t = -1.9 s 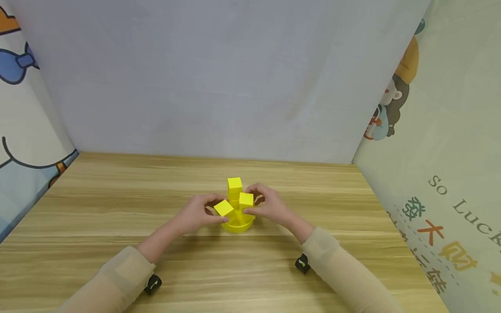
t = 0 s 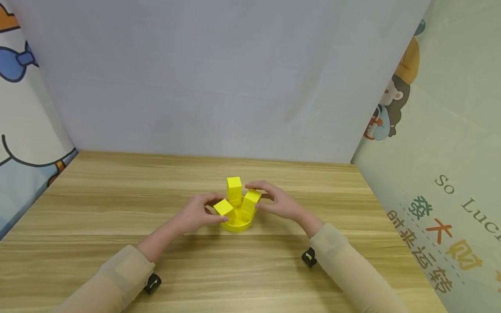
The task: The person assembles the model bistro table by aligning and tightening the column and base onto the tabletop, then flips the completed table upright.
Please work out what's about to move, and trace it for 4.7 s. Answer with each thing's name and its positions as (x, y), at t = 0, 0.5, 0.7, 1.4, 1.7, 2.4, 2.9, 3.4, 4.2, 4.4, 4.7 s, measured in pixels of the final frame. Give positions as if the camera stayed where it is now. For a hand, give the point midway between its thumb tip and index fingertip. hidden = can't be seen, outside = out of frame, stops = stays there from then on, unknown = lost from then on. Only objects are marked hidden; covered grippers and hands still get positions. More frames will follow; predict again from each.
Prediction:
yellow round model tabletop with attached legs: (237, 217) (238, 217) (238, 217) (240, 218) (245, 223) (253, 215) (256, 214) (256, 214) (252, 203) stops
yellow square table leg: (250, 203) (252, 205) (254, 206) (256, 209) (259, 214) (271, 201) (276, 199) (276, 198) (269, 184) (268, 181) hidden
left hand: (227, 206) (227, 206) (228, 206) (230, 209) (233, 214) (229, 210) (234, 209) (238, 211) (232, 201) stops
right hand: (247, 193) (247, 199) (248, 202) (252, 206) (254, 210) (268, 192) (273, 189) (275, 186) (272, 202) (266, 203) (265, 204)

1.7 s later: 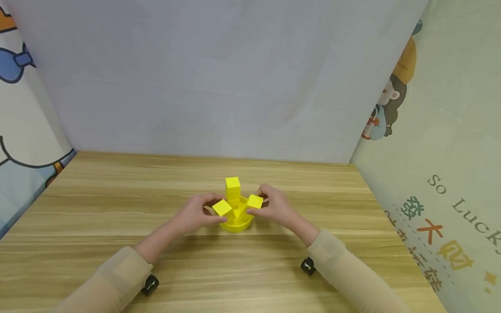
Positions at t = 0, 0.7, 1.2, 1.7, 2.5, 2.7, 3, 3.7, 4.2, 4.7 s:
yellow round model tabletop with attached legs: (237, 216) (246, 208) (248, 207) (249, 207) (244, 195) (244, 194) (246, 197) (249, 200) (243, 201) (241, 197)
yellow square table leg: (252, 207) (265, 195) (269, 193) (269, 192) (262, 177) (261, 174) hidden hidden hidden (254, 215)
left hand: (226, 206) (222, 201) (226, 201) (230, 203) (225, 192) (224, 187) (226, 188) (232, 200) (228, 198) (227, 195)
right hand: (248, 203) (262, 186) (266, 183) (268, 180) (264, 195) (258, 196) (257, 197) (258, 199) (252, 198) (248, 195)

